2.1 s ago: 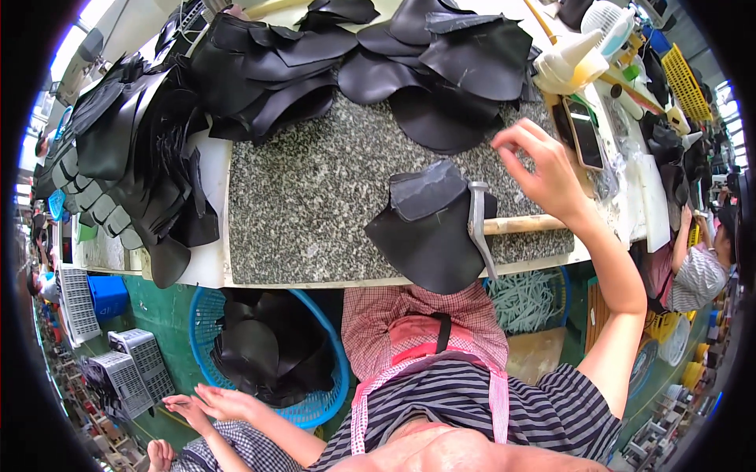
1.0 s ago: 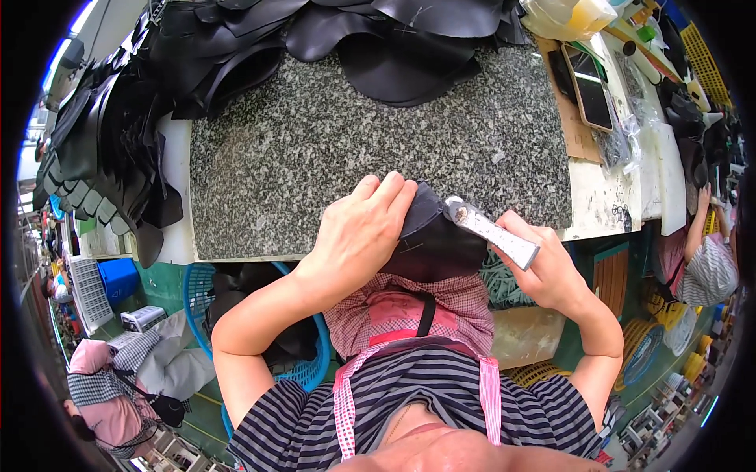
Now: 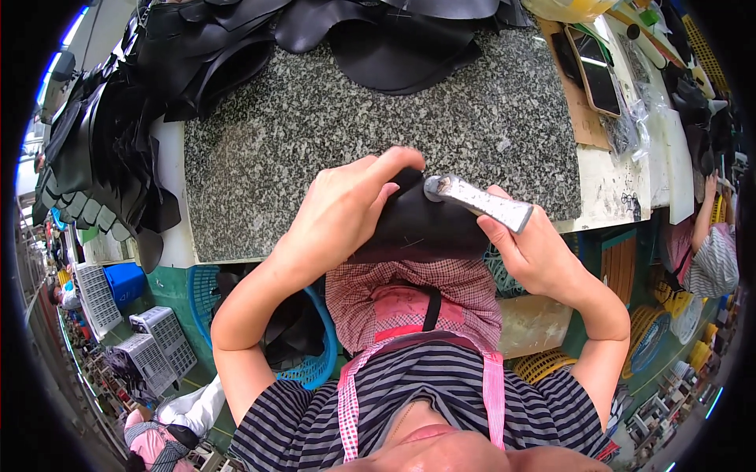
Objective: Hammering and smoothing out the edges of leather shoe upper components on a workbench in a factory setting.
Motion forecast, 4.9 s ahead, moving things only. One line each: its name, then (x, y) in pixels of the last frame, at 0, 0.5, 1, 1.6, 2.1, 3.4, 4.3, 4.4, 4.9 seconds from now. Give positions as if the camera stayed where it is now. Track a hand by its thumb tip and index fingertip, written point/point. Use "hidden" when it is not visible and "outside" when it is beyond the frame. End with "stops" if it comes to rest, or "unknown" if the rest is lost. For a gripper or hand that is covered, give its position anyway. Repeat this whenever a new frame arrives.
metal hammer with wooden handle: (478, 204) (482, 207) (483, 178) (473, 167) (443, 202) (495, 185) (489, 197) (491, 198) (498, 186)
black leather shoe upper: (419, 222) (415, 217) (416, 216) (412, 216) (405, 220) (467, 200) stops
left hand: (400, 194)/(406, 168) (395, 193)/(393, 171) (401, 193)/(393, 172) (382, 210)/(367, 191) (384, 211)/(369, 192) (430, 203)/(428, 191) (421, 203)/(421, 181) (418, 202)/(418, 180) (416, 203)/(413, 186)
right hand: (486, 221)/(484, 214) (481, 222)/(484, 218) (486, 196)/(481, 186) (467, 197)/(476, 183) (455, 222)/(459, 202) (494, 208)/(488, 195) (487, 210)/(484, 189) (487, 211)/(486, 189) (490, 206)/(488, 181)

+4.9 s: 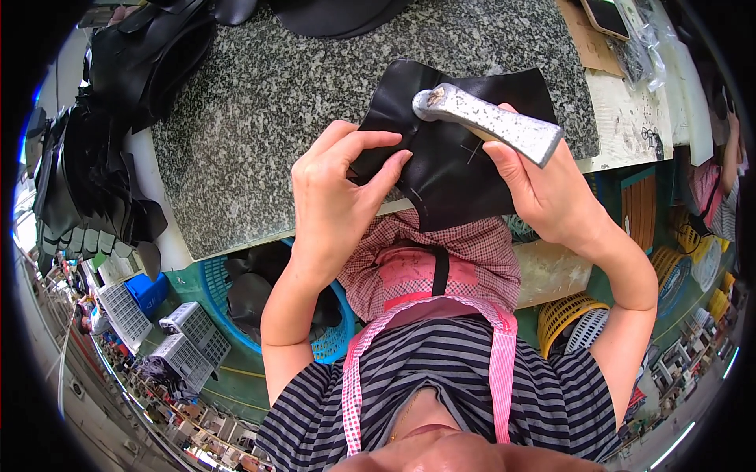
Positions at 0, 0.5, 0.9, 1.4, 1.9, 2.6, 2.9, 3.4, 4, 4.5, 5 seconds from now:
metal hammer with wooden handle: (490, 124) (513, 119) (482, 138) (478, 132) (512, 121) (479, 150) (479, 148) (496, 134) (479, 200) (477, 177) (453, 177)
left hand: (397, 157)/(389, 137) (399, 157)/(388, 139) (385, 171)/(391, 151) (396, 166)/(384, 142) (393, 167)/(382, 142) (378, 171)/(379, 155) (380, 167)/(373, 148) (380, 167)/(369, 144) (372, 155)/(374, 141) (382, 169)/(374, 133) (383, 170)/(369, 121)
right hand: (485, 150)/(480, 119) (501, 153)/(484, 126) (474, 164)/(470, 147) (483, 157)/(480, 144) (492, 157)/(482, 143) (469, 180)/(462, 146) (473, 176)/(466, 148) (486, 173)/(479, 135) (494, 217)/(487, 200) (496, 200)/(490, 179) (478, 202)/(466, 160)

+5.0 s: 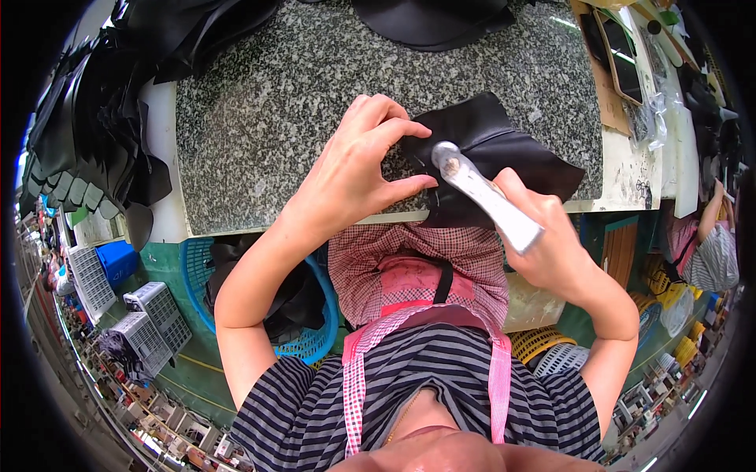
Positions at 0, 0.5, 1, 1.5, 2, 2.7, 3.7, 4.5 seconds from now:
metal hammer with wooden handle: (487, 196) (501, 195) (511, 181) (579, 188) (544, 180) (433, 194) (520, 204) (547, 193)
black leather shoe upper: (487, 159) (486, 157) (490, 163) (493, 179) (437, 219) (347, 273) hidden hidden
black leather shoe upper: (425, 20) (425, 20) (425, 20) (425, 20) (425, 20) (425, 20) outside (435, 161)
left hand: (421, 178)/(421, 131) (418, 183)/(419, 129) (420, 186)/(418, 124) (464, 177)/(453, 97) (392, 160)/(416, 167) (304, 289)/(318, 247) outside (447, 196)/(424, 141)
right hand: (503, 221)/(503, 183) (494, 211)/(491, 187) (500, 199)/(482, 167) (532, 198)/(556, 190) (505, 200)/(529, 224) (400, 227)/(436, 237) (493, 224)/(489, 208) (546, 209)/(540, 208)

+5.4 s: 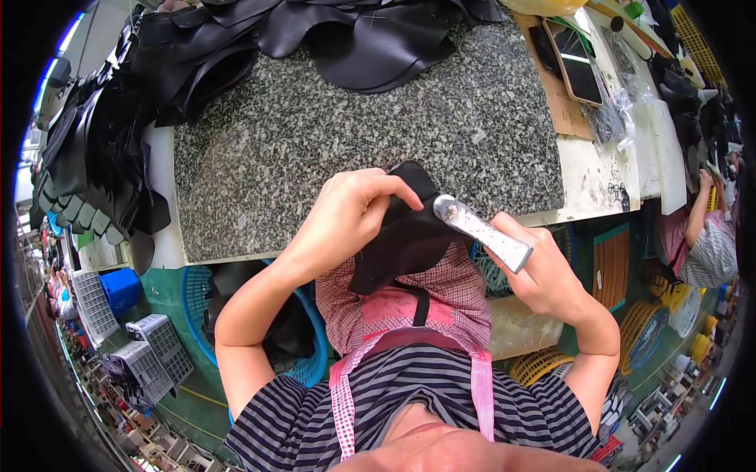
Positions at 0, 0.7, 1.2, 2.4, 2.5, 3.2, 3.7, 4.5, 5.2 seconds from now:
metal hammer with wooden handle: (482, 232) (489, 225) (474, 205) (448, 223) (452, 218) (448, 221) (458, 166) (475, 156) (454, 184)
black leather shoe upper: (404, 230) (407, 231) (406, 230) (397, 233) (399, 232) (396, 226) (447, 188) (436, 190) (436, 192)
left hand: (393, 193)/(407, 191) (415, 201)/(409, 181) (414, 202)/(407, 181) (387, 216)/(382, 198) (385, 218)/(381, 200) (377, 221)/(377, 210) (404, 185)/(403, 174) (391, 190)/(383, 175) (381, 200)/(383, 183)
right hand: (492, 250)/(493, 237) (491, 244)/(486, 235) (490, 223)/(487, 209) (455, 235)/(470, 226) (452, 235)/(466, 228) (451, 238)/(456, 225) (459, 187)/(464, 181) (477, 177)/(470, 172) (455, 202)/(453, 189)

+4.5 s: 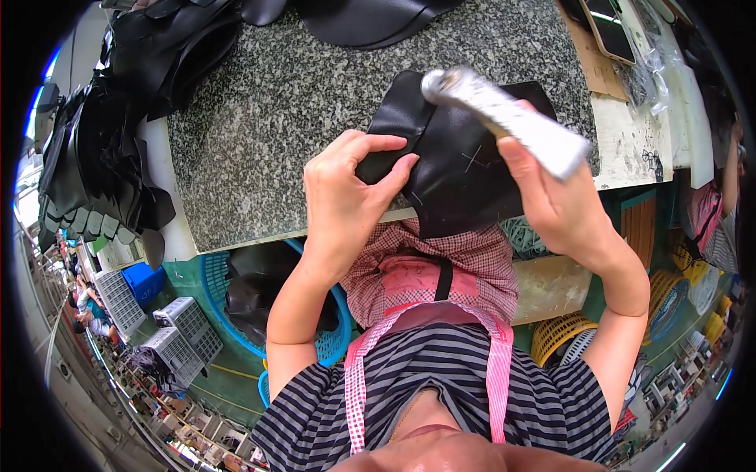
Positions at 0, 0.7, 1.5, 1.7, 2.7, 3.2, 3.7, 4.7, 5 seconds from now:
metal hammer with wooden handle: (503, 118) (479, 150) (481, 145) (484, 173) (479, 196) (476, 179) (468, 170) (438, 192) (431, 204)
black leather shoe upper: (458, 156) (460, 156) (458, 153) (462, 153) (464, 149) (462, 146) (463, 149) (475, 144) (473, 140)
left hand: (407, 158)/(396, 142) (396, 170)/(396, 151) (394, 170)/(386, 147) (396, 170)/(389, 142) (386, 172)/(384, 154) (383, 181)/(380, 152) (384, 181)/(379, 152) (384, 191)/(376, 151) (384, 192)/(376, 147)
right hand: (507, 144)/(498, 137) (482, 171)/(478, 155) (487, 168)/(489, 160) (481, 189)/(484, 172) (479, 206)/(484, 200) (490, 210)/(489, 190) (471, 194)/(476, 174) (449, 217)/(455, 194) (447, 224)/(451, 201)

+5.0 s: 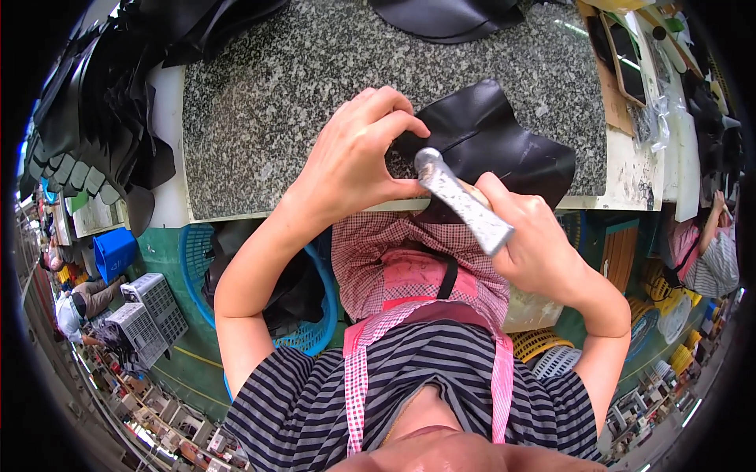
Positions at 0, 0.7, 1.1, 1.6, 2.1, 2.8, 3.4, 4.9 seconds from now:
metal hammer with wooden handle: (465, 198) (522, 161) (514, 156) (527, 147) (528, 148) (509, 137) (521, 135) outside
black leather shoe upper: (487, 149) (463, 150) (455, 148) (436, 155) (407, 201) (390, 208) (259, 263) hidden
black leather shoe upper: (443, 17) (443, 17) (443, 17) (443, 17) (443, 17) (443, 17) (443, 17) (425, 102)
left hand: (416, 181)/(421, 135) (435, 147)/(418, 114) (441, 140)/(445, 144) (407, 157)/(414, 154) (430, 199)/(442, 189) (419, 183)/(440, 167) (202, 305)/(198, 306) (431, 184)/(452, 160)
right hand: (478, 219)/(485, 197) (474, 190)/(503, 168) (451, 184)/(510, 175) (455, 181)/(510, 159) (481, 181)/(508, 151) (450, 174)/(482, 145) (475, 166)/(493, 135) outside

